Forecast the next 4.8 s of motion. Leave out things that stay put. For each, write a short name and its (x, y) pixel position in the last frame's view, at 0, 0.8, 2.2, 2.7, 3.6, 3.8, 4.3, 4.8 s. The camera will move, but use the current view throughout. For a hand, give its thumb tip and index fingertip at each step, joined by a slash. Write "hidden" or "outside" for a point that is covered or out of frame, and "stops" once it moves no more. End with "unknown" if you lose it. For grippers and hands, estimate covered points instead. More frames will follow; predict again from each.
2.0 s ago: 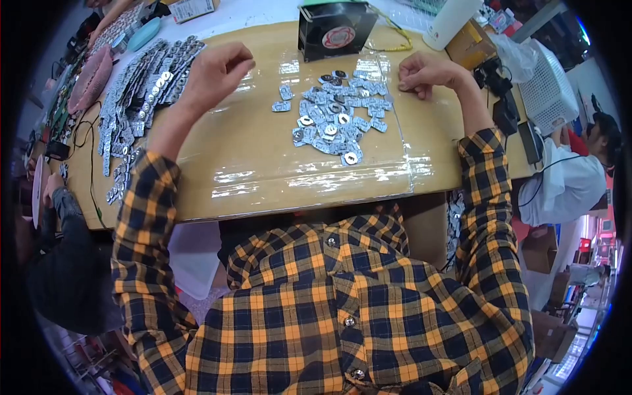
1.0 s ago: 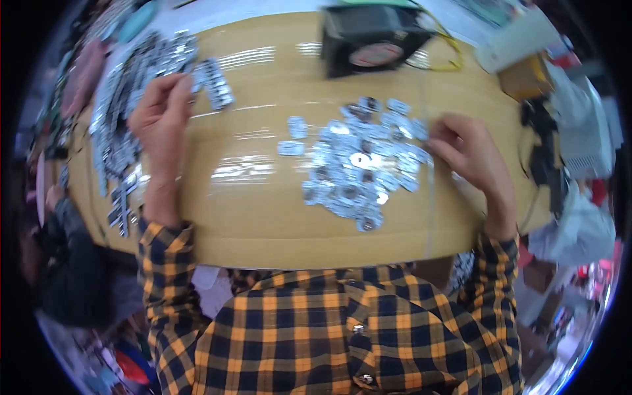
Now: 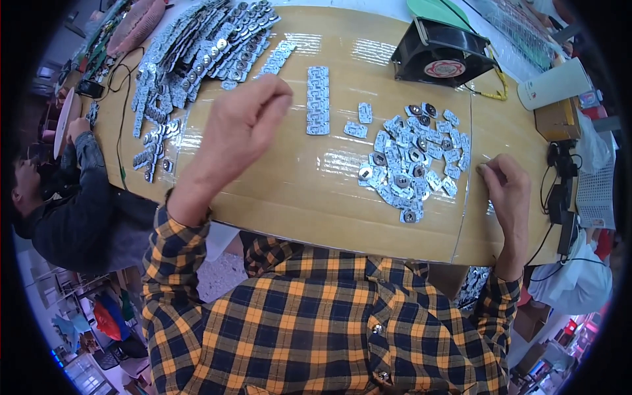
strip of small circuit boards: (318, 100) (338, 99) (386, 141) (386, 129) (402, 135) (384, 128) (393, 122) (393, 126)
small circuit board with battery holder: hidden hidden (421, 152) (413, 157) (416, 146) (417, 143) (421, 134) (419, 143)
left hand: (290, 106)/(285, 104) (328, 108)/(327, 96) (395, 153)/(401, 144) (386, 140)/(395, 122) (388, 148)/(395, 134) (398, 148)/(400, 129) (415, 148)/(417, 122) (412, 157)/(415, 129)
right hand: (486, 167)/(493, 172) (492, 177)/(493, 178) (433, 147)/(425, 165) (423, 151)/(424, 174) (424, 138)/(425, 162) (426, 135)/(428, 160) (434, 118)/(430, 148) (427, 129)/(429, 162)

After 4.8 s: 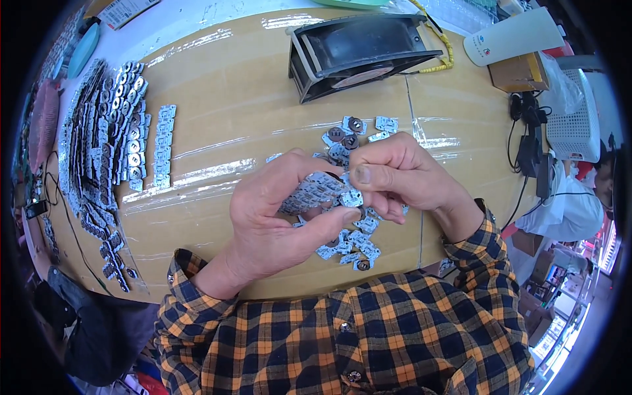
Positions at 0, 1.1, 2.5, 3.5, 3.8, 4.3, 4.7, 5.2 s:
strip of small circuit boards: (311, 193) (264, 206) (292, 203) (327, 182) (328, 176) (337, 170) (330, 169) (332, 163)
small circuit board with battery holder: (350, 192) (334, 186) (335, 196) (352, 177) (351, 173) (359, 163) (360, 151) (356, 158)
left hand: (346, 211)/(341, 180) (324, 205)/(323, 161) (328, 208)/(318, 217) (324, 189)/(323, 175) (321, 187)/(320, 171) (328, 177)/(331, 163) (324, 178)/(329, 163) (323, 174)/(327, 158)
right hand: (355, 171)/(368, 204) (366, 186)/(357, 169) (352, 189)/(354, 202) (362, 168)/(379, 190) (360, 166)/(375, 188) (366, 150)/(370, 174) (368, 139)/(369, 165) (365, 147)/(368, 169)

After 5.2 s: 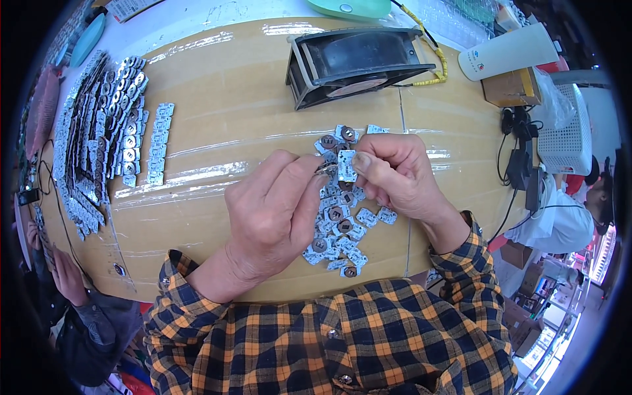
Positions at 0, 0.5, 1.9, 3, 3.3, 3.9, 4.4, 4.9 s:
strip of small circuit boards: (323, 170) (314, 192) (316, 206) (317, 212) (293, 194) (280, 207) (422, 242) (361, 232)
small circuit board with battery holder: (347, 166) (349, 178) (341, 196) (344, 200) (335, 188) (318, 191) (460, 207) hidden
left hand: (314, 180)/(318, 164) (334, 198)/(342, 161) (336, 217)/(342, 178) (338, 217)/(339, 179) (331, 215)/(329, 161) (319, 213)/(321, 176) (438, 223)/(484, 183) (555, 100)/(557, 88)
right hand: (357, 155)/(358, 178) (358, 166)/(367, 190) (353, 178)/(358, 203) (360, 187)/(361, 210) (352, 174)/(353, 200) (337, 183)/(342, 204) (377, 141)/(374, 154) (355, 140)/(345, 130)

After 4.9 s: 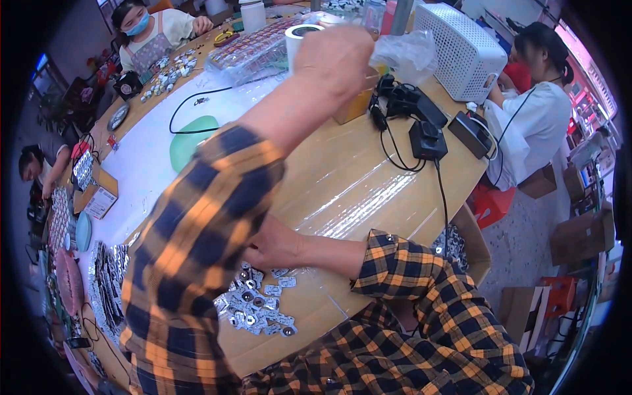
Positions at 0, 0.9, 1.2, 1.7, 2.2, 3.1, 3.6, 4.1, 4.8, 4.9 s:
strip of small circuit boards: (212, 304) (206, 310) (217, 300) (227, 307) (223, 303) (220, 291) (213, 288) (213, 297) (207, 289) (207, 288)
small circuit board with battery holder: hidden hidden hidden hidden hidden (236, 281) (233, 271) (228, 276) (221, 281) (221, 281)
left hand: (354, 62)/(347, 51) (219, 308)/(216, 297) (227, 303)/(227, 293) (231, 309)/(232, 302) (228, 304)/(229, 295) (220, 295)/(212, 286) (215, 286)/(210, 277) (226, 291)/(215, 274) (221, 287)/(222, 283) (221, 288)/(223, 285)
right hand: (234, 249)/(233, 243) (238, 281)/(253, 286) (244, 282)/(258, 284) (248, 292)/(259, 289) (237, 294)/(252, 291) (231, 277)/(245, 288) (229, 265)/(246, 278) (229, 273)/(238, 279) (239, 281)/(238, 284) (240, 277)/(228, 274)

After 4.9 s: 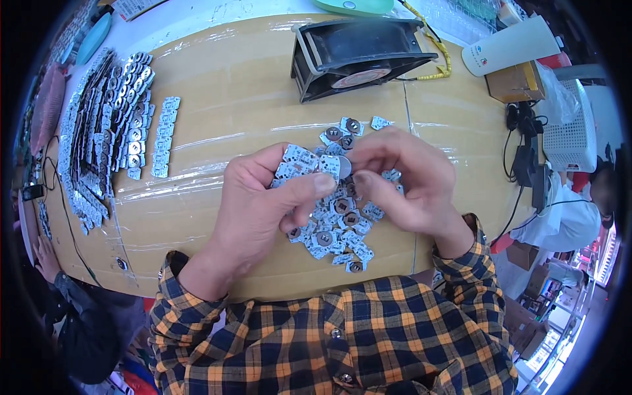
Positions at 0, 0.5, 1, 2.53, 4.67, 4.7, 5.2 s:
strip of small circuit boards: (294, 165) (285, 158) (288, 173) (321, 181) (289, 185) (285, 184) (258, 178)
small circuit board with battery holder: (330, 167) (316, 161) (328, 173) (346, 181) hidden hidden hidden
silver coin cell battery: (344, 167) (340, 175) (349, 175) hidden (418, 168) stops
left hand: (328, 179)/(324, 173) (314, 174)/(311, 165) (327, 183)/(319, 172) (315, 191)/(321, 179) (311, 198)/(306, 163) (309, 196)/(304, 162) (281, 174)/(271, 157)
right hand: (361, 176)/(353, 165) (359, 189)/(361, 172) (358, 175)/(363, 173) (356, 178)/(364, 183) (435, 161)/(447, 164) (454, 148)/(464, 150) (520, 81)/(525, 82)

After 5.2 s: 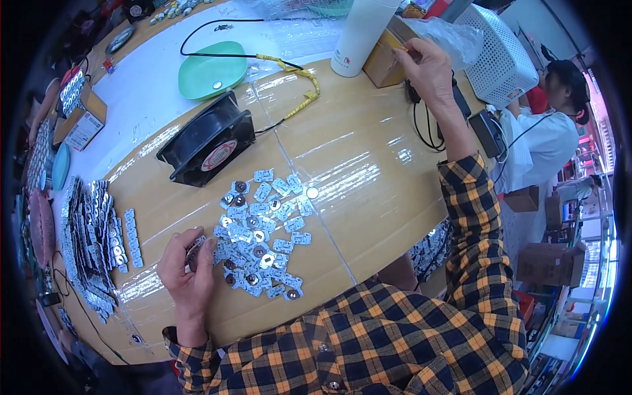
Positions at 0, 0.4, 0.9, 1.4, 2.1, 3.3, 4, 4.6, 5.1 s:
strip of small circuit boards: (195, 251) (192, 248) (169, 267) (167, 267) (163, 257) (168, 252) (296, 274) (268, 262) (258, 261)
small cardboard box with yellow tape: (391, 55) (399, 87) (386, 162) (399, 161) stops
small circuit board with battery holder: hidden hidden hidden hidden hidden (356, 264) (333, 256) (303, 250) (290, 245)
left hand: (210, 242)/(198, 234) (195, 248)/(190, 234) (149, 249)/(164, 238) (149, 246)/(161, 238) (156, 247)/(170, 238) (150, 249)/(167, 230) (321, 270)/(318, 255) (291, 256)/(294, 244) (280, 254)/(278, 239)
right hand: (399, 51)/(406, 48) (409, 101)/(421, 100) (393, 221)/(408, 211) (447, 159)/(449, 147) (384, 178)/(381, 176) (366, 269)/(373, 259) (343, 261)/(343, 248) (333, 202)/(329, 196) (326, 195)/(329, 186)

